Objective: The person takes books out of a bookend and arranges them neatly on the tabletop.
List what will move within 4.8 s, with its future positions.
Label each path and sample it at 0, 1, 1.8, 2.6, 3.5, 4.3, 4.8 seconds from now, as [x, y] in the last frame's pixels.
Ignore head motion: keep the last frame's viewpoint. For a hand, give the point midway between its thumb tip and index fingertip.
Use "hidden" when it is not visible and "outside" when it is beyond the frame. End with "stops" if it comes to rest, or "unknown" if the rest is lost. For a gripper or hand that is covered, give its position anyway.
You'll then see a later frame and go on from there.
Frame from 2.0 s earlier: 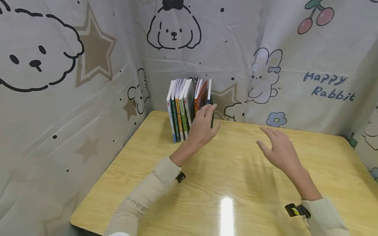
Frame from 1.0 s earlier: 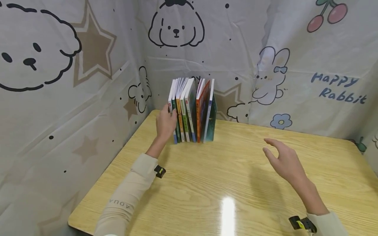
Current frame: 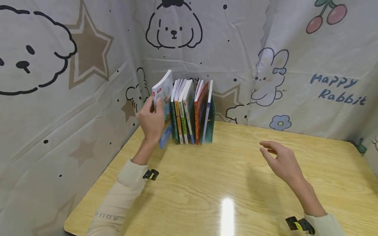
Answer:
blue Aesop's Fables book: [164, 108] [184, 115] [223, 132] [231, 133] [239, 144] [250, 156] [252, 161]
left hand: [157, 99] [164, 98] [198, 114] [204, 108] [199, 113] [171, 106] [169, 106]
right hand: [254, 145] [246, 145] [231, 142] [243, 147] [253, 154] [262, 162] [265, 167]

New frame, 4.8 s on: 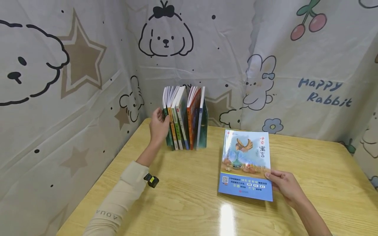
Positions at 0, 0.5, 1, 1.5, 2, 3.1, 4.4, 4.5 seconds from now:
blue Aesop's Fables book: [246, 165] [248, 174] [246, 174] [246, 177] [243, 178] [247, 185] stops
teal picture-writing workbook: [167, 118] [167, 116] [167, 118] [164, 122] [157, 123] [145, 118] [189, 136] [194, 137]
left hand: [162, 111] [164, 110] [165, 111] [159, 112] [148, 112] [128, 103] [163, 109] [168, 110]
right hand: [258, 170] [261, 176] [261, 177] [260, 181] [263, 182] [266, 181] [233, 159] [230, 159]

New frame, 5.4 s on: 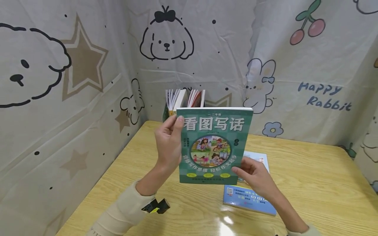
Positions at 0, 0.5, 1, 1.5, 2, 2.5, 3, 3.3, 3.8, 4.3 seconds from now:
teal picture-writing workbook: [212, 146] [219, 148] [228, 151] [241, 158] [248, 163] [252, 169] [253, 173] [253, 174] [252, 176] [251, 177]
red and white Gulliver's Travels book: [171, 105] [171, 105] [171, 105] [171, 105] [171, 105] [171, 105] [179, 115] [180, 116] [179, 116] [177, 118]
left hand: [181, 117] [187, 122] [186, 116] [172, 113] [165, 110] [167, 112] [168, 114] [169, 114] stops
right hand: [226, 165] [240, 170] [244, 170] [253, 169] [260, 173] [264, 177] [264, 182] stops

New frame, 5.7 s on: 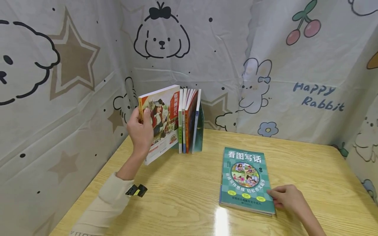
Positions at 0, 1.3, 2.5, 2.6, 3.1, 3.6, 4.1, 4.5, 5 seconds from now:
red and white Gulliver's Travels book: [161, 123] [182, 130] [208, 140] [210, 140] [214, 143] [233, 146] [243, 155] [248, 164] [250, 174]
left hand: [146, 109] [154, 109] [177, 114] [179, 115] [183, 117] [174, 115] [167, 114] [169, 118] [171, 118]
right hand: [261, 189] [249, 167] [223, 161] [224, 161] [233, 167] [245, 166] [254, 169] [260, 174] [262, 181]

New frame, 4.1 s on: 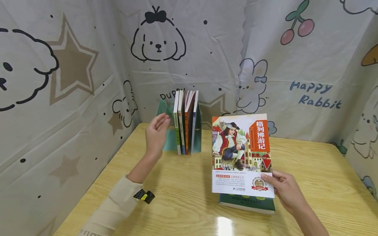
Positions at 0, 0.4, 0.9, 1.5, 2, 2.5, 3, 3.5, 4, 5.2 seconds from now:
red and white Gulliver's Travels book: [242, 155] [245, 164] [248, 172] [248, 171] [249, 173] [247, 172] [245, 180] stops
green and white JINGDIAN book: [176, 123] [176, 123] [176, 123] [177, 122] [178, 122] [174, 124] [170, 130] [167, 129] [169, 126] [206, 143]
left hand: [164, 116] [167, 120] [169, 120] [174, 118] [175, 118] [169, 123] [162, 119] [153, 113] [151, 112] [179, 124]
right hand: [253, 169] [259, 174] [262, 181] [259, 183] [258, 187] [258, 188] [262, 193] [263, 187] [259, 172] [226, 164]

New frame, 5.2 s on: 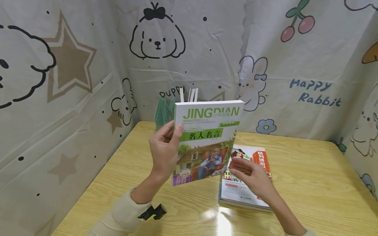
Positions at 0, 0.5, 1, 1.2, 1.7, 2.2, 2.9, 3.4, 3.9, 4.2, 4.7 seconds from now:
green and white JINGDIAN book: [206, 142] [213, 145] [218, 144] [219, 145] [229, 150] [241, 156] [250, 166] [250, 170] [249, 170] stops
blue book with white spine: [182, 95] [182, 95] [182, 95] [182, 95] [182, 95] [182, 95] [182, 95] [187, 119] [187, 119] [186, 121] [184, 126]
left hand: [178, 123] [184, 124] [188, 123] [189, 123] [192, 124] [176, 117] unknown
right hand: [226, 162] [221, 163] [236, 173] [240, 175] [249, 181] [257, 182] [262, 182] [261, 184] [260, 183] [258, 184] [263, 186]

